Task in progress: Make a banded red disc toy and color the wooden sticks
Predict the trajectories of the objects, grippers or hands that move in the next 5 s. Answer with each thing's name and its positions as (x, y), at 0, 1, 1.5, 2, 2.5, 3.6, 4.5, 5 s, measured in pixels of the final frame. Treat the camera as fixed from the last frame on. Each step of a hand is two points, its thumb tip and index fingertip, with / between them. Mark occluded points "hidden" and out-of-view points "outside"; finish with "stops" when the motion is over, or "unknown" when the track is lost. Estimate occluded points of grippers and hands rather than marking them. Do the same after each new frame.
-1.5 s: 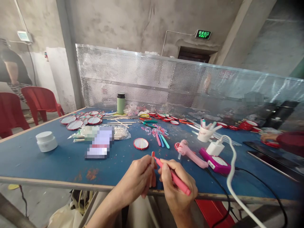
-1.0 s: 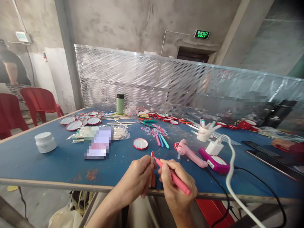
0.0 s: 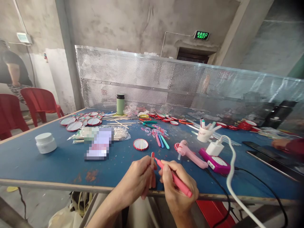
wooden stick with red tip: (152, 163) (151, 170) (151, 169) (149, 168) stops
pink marker: (174, 177) (180, 175) (178, 167) (177, 163) (173, 164) (172, 165) stops
right hand: (167, 165)/(161, 166) (173, 163)/(167, 164) (173, 157)/(166, 154) (171, 154)/(166, 156) (165, 155)/(160, 159) (164, 157)/(160, 161) (162, 158)/(158, 163) (162, 158)/(158, 163)

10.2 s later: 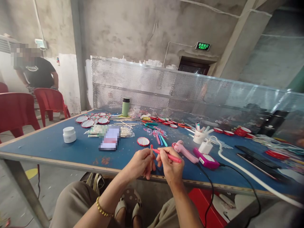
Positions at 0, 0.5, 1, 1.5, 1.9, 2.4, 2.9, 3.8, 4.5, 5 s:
wooden stick with red tip: (152, 157) (151, 157) (151, 156) (152, 157) (151, 153) (147, 123) (149, 129) (145, 124) (145, 126) (147, 128)
pink marker: (168, 156) (167, 156) (171, 155) (173, 153) (179, 148) (168, 120) (160, 128) (166, 123) (158, 132) (158, 135)
left hand: (156, 153)/(153, 164) (157, 152)/(153, 164) (155, 153)/(155, 161) (156, 155)/(155, 161) (157, 151)/(155, 158) (152, 122)/(152, 125) (154, 129)/(154, 133) (150, 123)/(150, 128) (149, 126)/(148, 126) (152, 129)/(150, 129)
right hand: (161, 149)/(158, 154) (160, 149)/(158, 154) (165, 148)/(161, 152) (167, 146)/(161, 147) (172, 141)/(167, 141) (166, 114)/(162, 114) (153, 124)/(155, 121) (161, 122)/(162, 122) (154, 129)/(157, 128) (156, 132)/(159, 131)

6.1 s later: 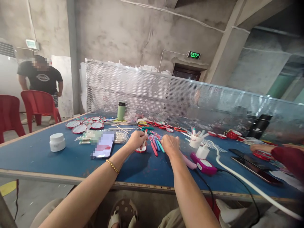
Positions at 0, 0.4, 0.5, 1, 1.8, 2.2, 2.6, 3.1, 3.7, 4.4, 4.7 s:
teal marker: (161, 146) (158, 143) (158, 143) (162, 133) (168, 131) (164, 130) (167, 131) (161, 133) stops
left hand: (150, 138)/(148, 137) (150, 139)/(149, 138) (150, 139)/(148, 138) (150, 138)/(149, 136) (152, 139)/(151, 140) (152, 137)/(151, 138) (151, 137)/(151, 139) (152, 135)/(152, 138) (153, 135)/(153, 139) stops
right hand: (160, 141)/(163, 138) (156, 143)/(158, 140) (156, 142)/(158, 139) (158, 127)/(156, 129) (164, 124)/(161, 126) (159, 124)/(157, 129) (160, 126)/(160, 130) (154, 127)/(156, 133) stops

